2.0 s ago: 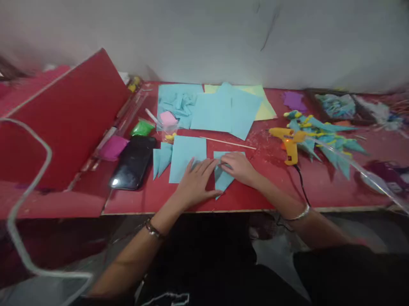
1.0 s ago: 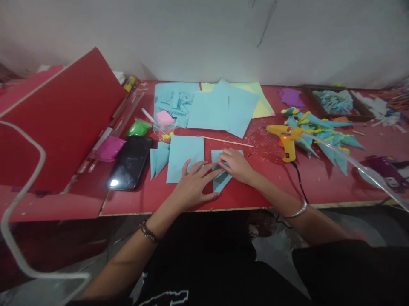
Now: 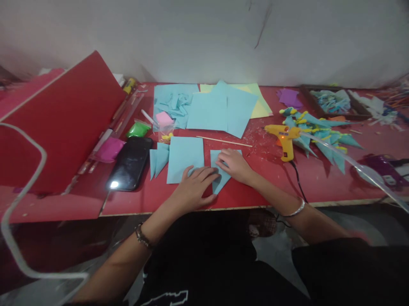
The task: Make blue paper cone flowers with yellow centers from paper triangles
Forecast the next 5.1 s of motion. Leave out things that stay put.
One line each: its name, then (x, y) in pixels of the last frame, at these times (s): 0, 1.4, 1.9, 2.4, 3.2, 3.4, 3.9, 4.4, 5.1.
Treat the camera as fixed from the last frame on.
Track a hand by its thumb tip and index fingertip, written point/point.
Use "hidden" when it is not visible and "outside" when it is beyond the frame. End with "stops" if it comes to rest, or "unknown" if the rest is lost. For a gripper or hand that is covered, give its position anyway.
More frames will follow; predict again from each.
folded blue paper sheet: (222, 173) (224, 166) (224, 167) (224, 167) (232, 167) (229, 173) (224, 189) (221, 181) (218, 178)
left hand: (215, 194)/(221, 177) (213, 198)/(220, 174) (213, 198)/(220, 174) (213, 198)/(220, 175) (217, 183)/(227, 168) (214, 178)/(216, 175) (210, 175)/(219, 174) (207, 197)/(215, 194) (208, 193)/(204, 194)
right hand: (215, 162)/(220, 165) (229, 197)/(216, 195) (242, 179)/(236, 174) (250, 166)/(243, 157) (247, 170)/(240, 159) (244, 176)/(237, 166) (246, 186)/(229, 182) (234, 193)/(224, 187) (223, 190)/(222, 192)

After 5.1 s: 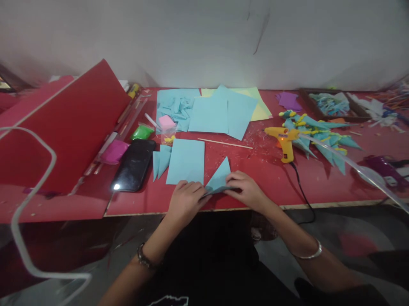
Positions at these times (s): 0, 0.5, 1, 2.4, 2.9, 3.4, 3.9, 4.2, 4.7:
left hand: (209, 194)/(205, 195) (205, 197)/(206, 195) (206, 192)/(197, 197) (207, 190)/(196, 194) (199, 190)/(194, 192) (199, 195)/(218, 193) (185, 198)/(202, 192) (186, 199)/(201, 192) (182, 199)/(198, 192)
right hand: (224, 191)/(223, 193) (226, 194)/(223, 194) (222, 188)/(231, 189) (222, 187)/(231, 191) (222, 185)/(233, 191) (223, 183)/(232, 190) (224, 184)/(227, 175) (225, 191)/(206, 189) (232, 200)/(220, 192)

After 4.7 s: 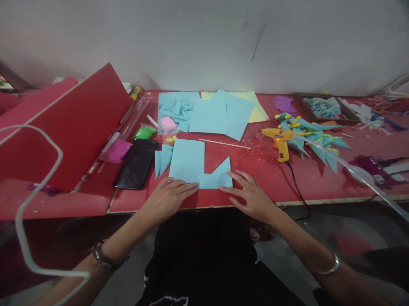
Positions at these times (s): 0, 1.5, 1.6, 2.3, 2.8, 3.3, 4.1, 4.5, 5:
folded blue paper sheet: (217, 178) (222, 171) (223, 171) (234, 169) (232, 170) (233, 170) (235, 171) (238, 173) (247, 180)
left hand: (183, 196)/(199, 190) (210, 176)/(214, 168) (213, 176)/(210, 170) (224, 171)/(223, 157) stops
right hand: (231, 197)/(220, 189) (236, 162)/(225, 167) (236, 162)/(227, 169) (233, 156)/(230, 155) (234, 160)/(230, 157) (238, 165)/(235, 158) (241, 169)/(238, 163) (246, 170)/(240, 168) (255, 176)/(249, 176)

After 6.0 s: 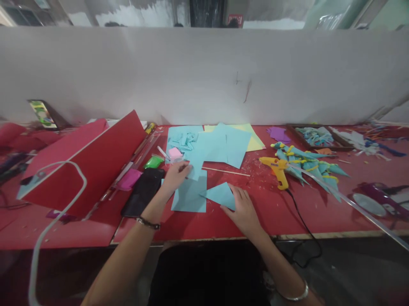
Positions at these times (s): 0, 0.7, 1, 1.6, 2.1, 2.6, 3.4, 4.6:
folded blue paper sheet: (220, 196) (221, 194) (217, 194) (219, 219) (221, 220) (217, 207) stops
small stack of blue paper sheets: (190, 192) (190, 192) (190, 192) (190, 192) (190, 192) (190, 192) (190, 192) (202, 180)
blue paper offcut strip: (196, 162) (192, 150) (191, 146) hidden hidden hidden hidden hidden
right hand: (224, 203)/(226, 184) (229, 202)/(224, 194) (231, 202)/(224, 201) (226, 208)/(223, 212) (233, 220)/(224, 215) (229, 213)/(230, 221) (225, 203)/(232, 213) (226, 201)/(230, 210)

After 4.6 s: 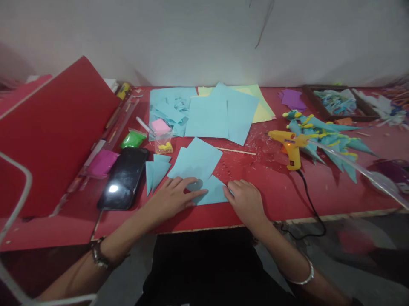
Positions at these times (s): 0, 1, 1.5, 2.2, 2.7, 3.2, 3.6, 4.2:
left hand: (191, 200)/(205, 191) (188, 201)/(203, 189) (188, 202)/(203, 189) (185, 203)/(203, 190) (199, 194)/(206, 185) (211, 190)/(205, 203) (200, 196)/(197, 215) (194, 195)/(188, 210)
right hand: (225, 185)/(230, 195) (214, 208)/(200, 204) (246, 207)/(230, 202) (231, 204)/(221, 189) (232, 184)/(227, 184) (222, 186)/(219, 191) (239, 179)/(239, 184) (247, 170)/(242, 168)

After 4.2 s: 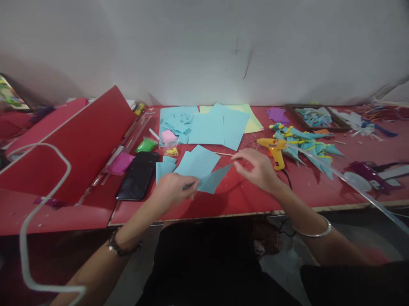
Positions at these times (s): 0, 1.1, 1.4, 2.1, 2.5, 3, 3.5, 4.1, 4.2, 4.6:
folded blue paper sheet: (213, 180) (219, 180) (218, 183) (216, 184) (208, 182) (215, 181) (209, 167) (206, 170) stops
left hand: (195, 183)/(190, 196) (183, 168)/(183, 174) (204, 174)/(203, 172) (209, 178)/(203, 187) (199, 178)/(194, 187) (188, 169)/(187, 179) (211, 181)/(214, 170) (204, 186)/(213, 161) (205, 187)/(213, 161) (216, 189)/(214, 164)
right hand: (237, 164)/(233, 163) (227, 170)/(230, 177) (225, 173)/(226, 180) (227, 173)/(227, 180) (243, 163)/(239, 166) (230, 171)/(231, 178) (219, 168)/(220, 177) (216, 171)/(216, 182) (215, 171)/(215, 182) (211, 190)/(208, 161)

